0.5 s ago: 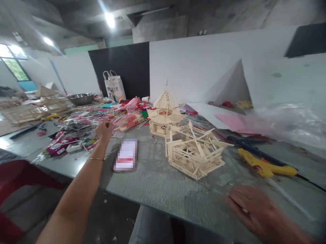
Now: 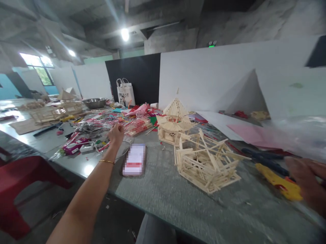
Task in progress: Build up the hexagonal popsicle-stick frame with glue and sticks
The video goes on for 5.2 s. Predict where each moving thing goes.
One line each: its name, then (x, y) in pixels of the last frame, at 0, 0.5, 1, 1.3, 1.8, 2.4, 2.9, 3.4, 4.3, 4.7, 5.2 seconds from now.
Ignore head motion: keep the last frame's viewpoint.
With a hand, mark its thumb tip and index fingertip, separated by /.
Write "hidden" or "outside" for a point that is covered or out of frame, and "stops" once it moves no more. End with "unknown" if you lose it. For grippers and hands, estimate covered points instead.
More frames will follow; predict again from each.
wooden stick pagoda with pointed roof: (175, 123) (175, 123) (173, 125) (175, 124) (179, 116) stops
left hand: (122, 128)/(123, 128) (127, 128)/(128, 129) (126, 128)/(128, 130) (128, 128)/(130, 130) (130, 128)/(132, 131) stops

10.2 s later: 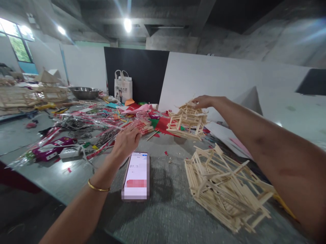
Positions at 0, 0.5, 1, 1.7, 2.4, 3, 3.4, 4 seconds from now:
wooden stick pagoda with pointed roof: (188, 120) (188, 120) (188, 120) (187, 120) (187, 122) (186, 123) (186, 128) (183, 132)

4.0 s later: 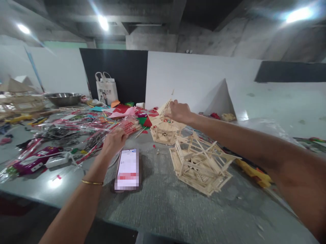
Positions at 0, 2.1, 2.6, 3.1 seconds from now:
wooden stick pagoda with pointed roof: (167, 125) hidden hidden (177, 120)

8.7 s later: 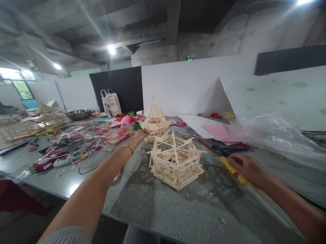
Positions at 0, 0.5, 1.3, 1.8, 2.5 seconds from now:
left hand: (150, 133)/(147, 135) (145, 136)/(144, 139) (169, 151)/(168, 152) stops
right hand: (229, 160)/(229, 162) (235, 155)/(234, 154) (232, 157)/(232, 161) stops

